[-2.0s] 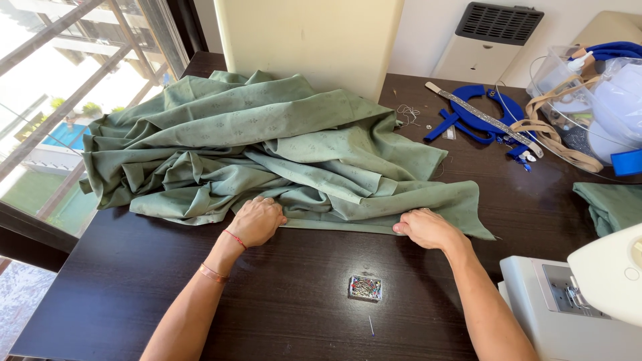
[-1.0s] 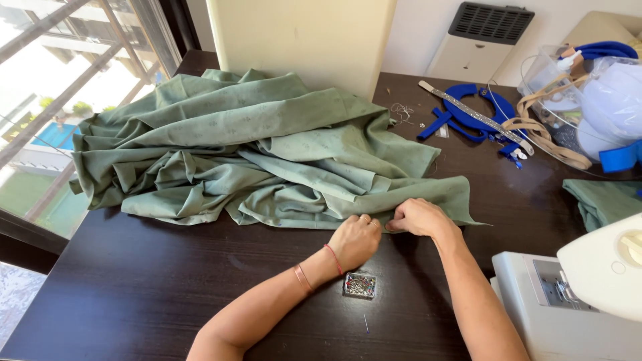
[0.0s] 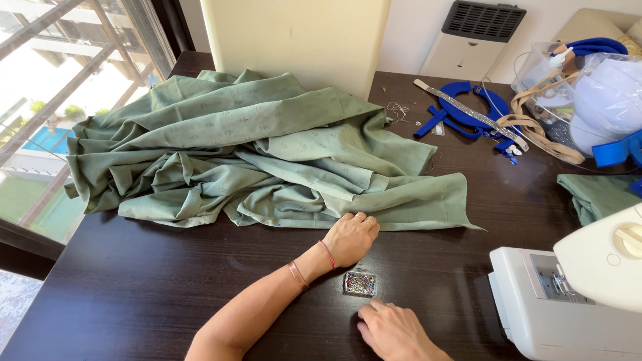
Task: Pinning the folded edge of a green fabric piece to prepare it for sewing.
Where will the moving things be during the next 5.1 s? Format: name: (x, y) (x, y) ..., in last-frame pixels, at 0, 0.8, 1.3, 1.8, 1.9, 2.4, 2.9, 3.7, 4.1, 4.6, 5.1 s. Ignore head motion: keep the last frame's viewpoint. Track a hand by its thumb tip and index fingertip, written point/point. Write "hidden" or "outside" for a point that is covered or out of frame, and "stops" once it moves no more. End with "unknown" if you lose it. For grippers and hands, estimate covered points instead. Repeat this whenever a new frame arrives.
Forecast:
left hand: (369, 234)/(372, 229) (370, 234)/(370, 233) (369, 236)/(368, 237) (365, 238)/(365, 239) (365, 237)/(364, 237) (365, 240)/(367, 237) (339, 229)/(341, 230) (334, 244)/(339, 225) (333, 237)/(336, 225) (330, 238)/(332, 226) (328, 242)/(325, 228)
right hand: (360, 327)/(367, 320) (391, 255)/(392, 259) (387, 227)/(385, 226) (385, 227)/(382, 227) (385, 227)/(382, 227) (384, 226)/(380, 226) (406, 233)/(407, 218) (415, 235)/(415, 232) (412, 249)/(414, 238) (412, 244)/(414, 245) (415, 247)/(415, 247)

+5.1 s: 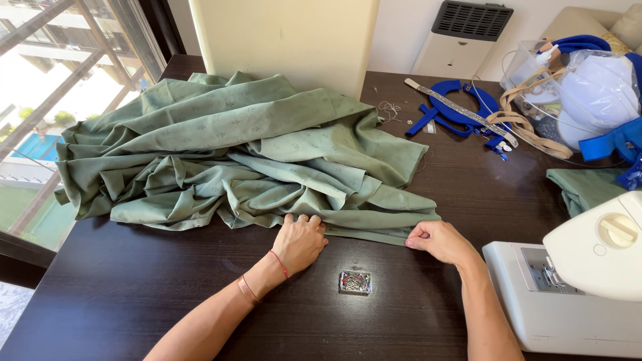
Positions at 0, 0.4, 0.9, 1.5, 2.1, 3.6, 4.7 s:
left hand: (324, 241)/(320, 228) (334, 239)/(324, 235) (365, 236)/(363, 226) (362, 232)/(351, 225) (368, 216)/(365, 216) (378, 244)/(384, 233) (375, 239)/(382, 234)
right hand: (409, 244)/(410, 244) (409, 245)/(411, 244) (412, 247)/(410, 243) (414, 245)/(413, 242) (396, 237)/(402, 231) (360, 277)/(366, 278) (396, 243)/(394, 229)

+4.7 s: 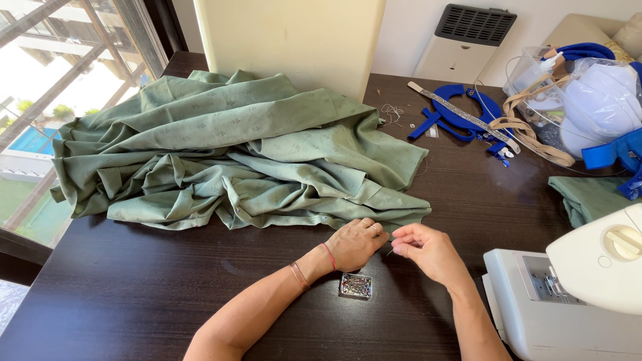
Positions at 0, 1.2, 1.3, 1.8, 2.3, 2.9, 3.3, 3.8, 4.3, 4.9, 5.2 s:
small clear box of pins: (355, 286) (355, 286) (355, 286) (355, 286) (355, 286) (355, 286) (355, 286) (355, 286) (353, 297) (417, 272) (432, 273)
left hand: (374, 245)/(382, 240) (374, 250)/(376, 244) (375, 251)/(376, 244) (375, 254)/(378, 241) (373, 257)/(378, 241) (373, 259)/(370, 234) (378, 243)/(377, 239) (354, 244)/(351, 238) (310, 187)/(313, 188) (314, 212)/(309, 208) (299, 261)/(303, 254)
right hand: (396, 250)/(394, 236) (391, 239)/(398, 222) (391, 239)/(398, 222) (383, 236)/(392, 227) (378, 237)/(388, 228) (430, 222)/(432, 214) (435, 211)/(442, 213) (388, 237)/(396, 230) (346, 318)/(339, 298) (423, 281)/(412, 268) (434, 268)/(432, 243)

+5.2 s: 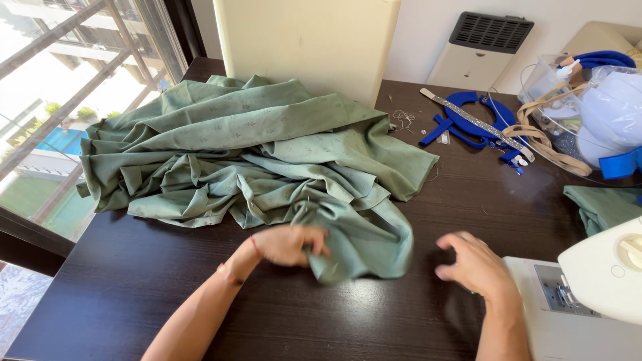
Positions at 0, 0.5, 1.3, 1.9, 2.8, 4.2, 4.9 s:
large green fabric piece: (271, 157) (274, 166) (321, 161) (320, 165) (334, 172) stops
small clear box of pins: (442, 278) (468, 280) stops
left hand: (308, 261)/(313, 254) (327, 242)/(307, 240) (358, 207)/(349, 183) (338, 196)/(339, 191) (299, 304)/(320, 261) (336, 291)/(317, 276) (339, 293)/(320, 275)
right hand: (442, 273)/(440, 249) (338, 239)/(342, 217) (319, 263)/(317, 238) (353, 246)/(347, 233) (350, 341)/(335, 293) (387, 278)/(384, 272) (391, 268)/(391, 269)

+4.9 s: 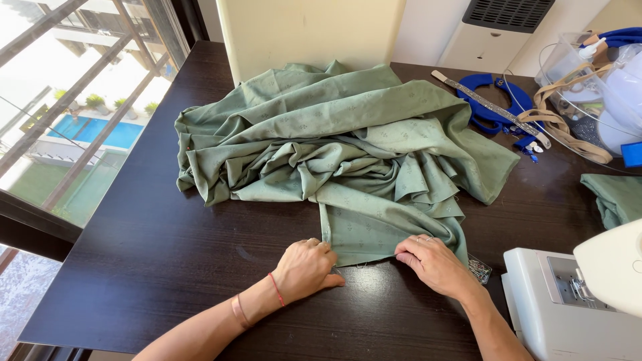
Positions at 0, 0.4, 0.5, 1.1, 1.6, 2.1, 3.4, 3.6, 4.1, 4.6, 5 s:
left hand: (345, 282)/(326, 264) (326, 265)/(322, 270) (334, 277)/(323, 268) (325, 259)/(322, 261) (332, 264)/(325, 263) (327, 262)/(319, 264) (325, 256)/(315, 256) (326, 260)/(316, 260) (324, 255)/(315, 259) (325, 258)/(315, 258) (329, 263)/(322, 262)
right hand: (398, 258)/(398, 259) (386, 270)/(378, 265) (383, 271)/(379, 266) (383, 266)/(385, 261) (387, 269)/(388, 268) (383, 268)/(391, 268) (381, 257)/(391, 257) (382, 259)/(391, 258) (381, 256)/(392, 259) (378, 256)/(390, 256) (377, 257)/(384, 259)

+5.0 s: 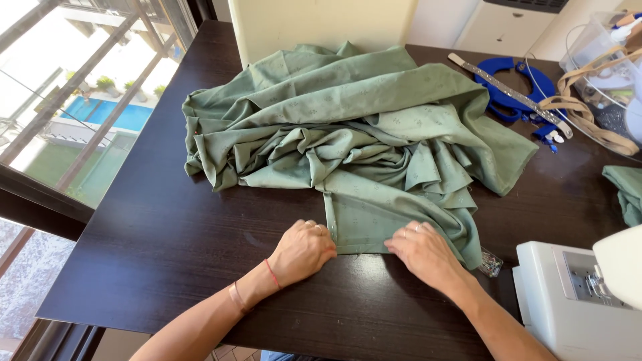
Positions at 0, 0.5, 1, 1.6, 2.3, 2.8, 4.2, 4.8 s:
small clear box of pins: (490, 264) (490, 264) (490, 264) (490, 264) (490, 264) (490, 264) (372, 266) (366, 262)
left hand: (337, 254)/(329, 253) (332, 252)/(329, 251) (330, 241)/(320, 246) (328, 236)/(322, 238) (328, 235)/(322, 236) (355, 241)/(373, 248) (344, 213)/(381, 215) (343, 212)/(381, 215)
right hand: (386, 250)/(393, 252) (388, 250)/(389, 249) (392, 240)/(392, 239) (390, 242)/(392, 239) (391, 247)/(391, 240) (390, 248)/(392, 244) (377, 255)/(377, 248) (370, 258)/(376, 262)

